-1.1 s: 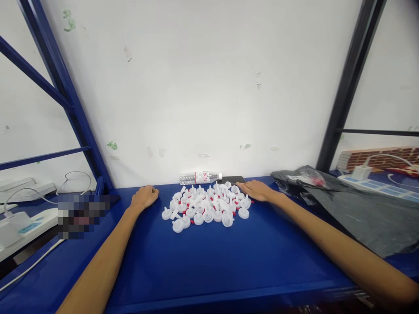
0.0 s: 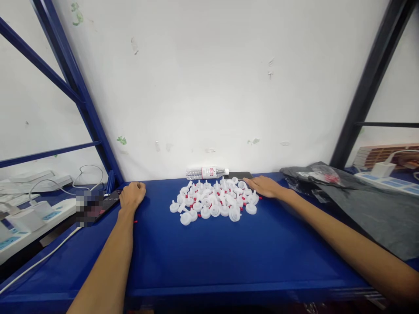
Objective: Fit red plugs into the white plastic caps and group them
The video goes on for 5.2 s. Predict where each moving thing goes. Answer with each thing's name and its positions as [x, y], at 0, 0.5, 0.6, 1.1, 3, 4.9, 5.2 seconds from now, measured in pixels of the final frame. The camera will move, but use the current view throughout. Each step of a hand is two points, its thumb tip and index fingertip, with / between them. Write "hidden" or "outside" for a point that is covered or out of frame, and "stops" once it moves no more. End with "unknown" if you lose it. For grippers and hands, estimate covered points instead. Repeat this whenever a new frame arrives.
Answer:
left hand: [144, 189]/[139, 187] [160, 181]/[155, 180] [163, 180]/[158, 179] [160, 182]/[157, 182] [152, 192]/[149, 190] unknown
right hand: [243, 180]/[253, 193] [242, 179]/[251, 191] [242, 178]/[252, 192] [245, 175]/[255, 191] [255, 177]/[259, 184] stops

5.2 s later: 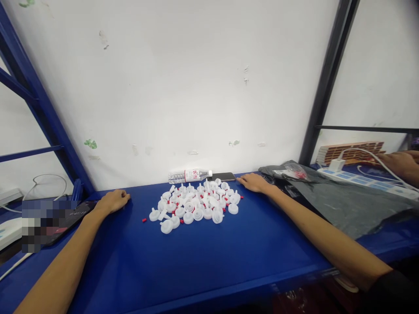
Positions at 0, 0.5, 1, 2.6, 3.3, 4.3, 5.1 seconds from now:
white plastic spout cap: [166, 227] [166, 227] [166, 227] [166, 227] [166, 227] [165, 227] [185, 235]
left hand: [131, 200]/[128, 197] [131, 200]/[128, 197] [131, 200]/[128, 197] [131, 200]/[128, 197] [137, 183]/[132, 182] [170, 221]/[170, 224] [154, 215]/[149, 214]

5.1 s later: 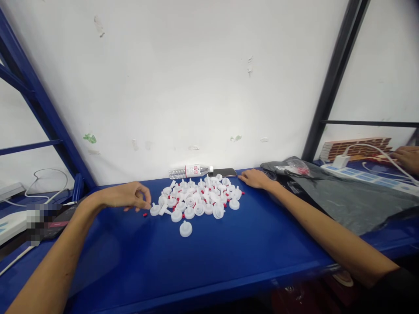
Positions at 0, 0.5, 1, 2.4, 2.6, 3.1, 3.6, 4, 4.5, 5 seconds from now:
white plastic spout cap: [186, 229] [186, 229] [186, 229] [202, 201] [203, 200] [201, 201] [200, 198] [141, 191] [142, 202] [142, 202]
small red plug: [145, 215] [145, 214] [183, 213] [195, 192] hidden hidden hidden hidden hidden [140, 196]
left hand: [155, 210]/[150, 209] [151, 213]/[144, 214] [180, 220]/[181, 220] [196, 192]/[196, 193] [196, 192]/[198, 192] [199, 194]/[202, 194] [197, 189]/[199, 189] [149, 183]/[144, 187] [146, 196]/[143, 197] [152, 197]/[149, 195]
right hand: [239, 176]/[245, 182] [239, 176]/[245, 182] [239, 176]/[245, 182] [194, 208]/[204, 199] [194, 207]/[202, 196] [195, 209]/[203, 197] [195, 206]/[203, 191] [201, 192]/[205, 192] [204, 193]/[209, 200] [201, 200]/[202, 202]

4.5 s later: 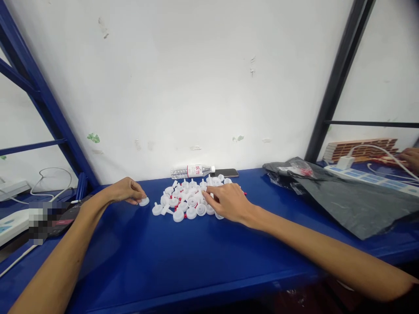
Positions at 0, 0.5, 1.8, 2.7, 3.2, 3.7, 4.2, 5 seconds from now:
white plastic spout cap: [157, 209] [157, 209] [157, 206] [175, 249] [176, 252] [153, 231] [124, 229] [123, 225]
small red plug: hidden hidden hidden [180, 228] [175, 245] [144, 232] [121, 222] [121, 219]
left hand: [148, 195]/[146, 197] [154, 196]/[151, 195] [168, 201]/[157, 206] [178, 254]/[188, 240] [176, 257]/[175, 223] [155, 235]/[155, 222] [127, 223]/[123, 224] [155, 234]/[156, 221]
right hand: [206, 194]/[211, 201] [203, 200]/[204, 202] [191, 223]/[189, 220] [181, 235]/[176, 229] [175, 249]/[172, 247] [186, 220]/[182, 207] [188, 228]/[185, 227] [196, 211]/[200, 213]

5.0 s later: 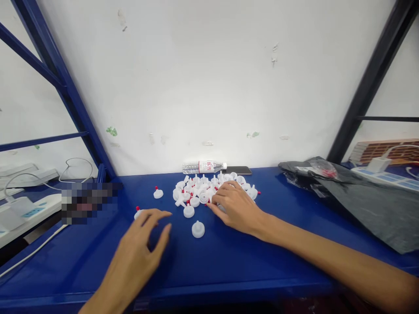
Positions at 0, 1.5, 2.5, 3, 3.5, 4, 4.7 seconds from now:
white plastic spout cap: [198, 229] [201, 244] [156, 222] [156, 218] stops
small red plug: hidden [196, 236] [154, 216] [153, 211] stops
white plastic spout cap: hidden hidden hidden [208, 201] [195, 235] [189, 233] [192, 237]
small red plug: [259, 193] [259, 193] [259, 193] [259, 193] [259, 193] [259, 193] [257, 176]
left hand: [168, 225]/[169, 213] [193, 250]/[203, 248] [161, 222]/[162, 213] [156, 219]/[150, 200] [200, 237]/[200, 227] [195, 238]/[192, 226] [199, 240]/[196, 229]
right hand: [208, 206]/[212, 209] [198, 238]/[192, 240] [210, 204]/[212, 199] [206, 208]/[205, 198] [196, 246]/[185, 231] [253, 164]/[251, 166] [257, 180]/[257, 180]

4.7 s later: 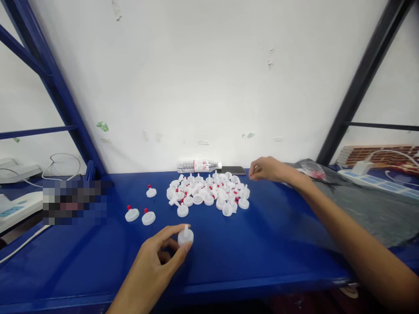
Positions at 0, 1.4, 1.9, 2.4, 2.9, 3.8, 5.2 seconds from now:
white plastic spout cap: [185, 237] [189, 242] [173, 233] [137, 232] stops
small red plug: [251, 176] [189, 229] [172, 224] [133, 225] [131, 222] stops
white plastic spout cap: hidden hidden hidden hidden [212, 201] [183, 242] [188, 251]
small red plug: hidden hidden hidden hidden hidden [216, 203] [188, 240]
left hand: [192, 240]/[189, 228] [193, 244]/[187, 220] [175, 235]/[175, 217] [139, 230]/[138, 222] [141, 232]/[136, 210] [186, 247]/[188, 233] [184, 252]/[191, 231]
right hand: [251, 180]/[250, 180] [188, 236]/[183, 220] [212, 191]/[202, 187] [219, 196]/[221, 199] [213, 196]/[213, 200] [223, 204]/[217, 206] [184, 248]/[176, 223]

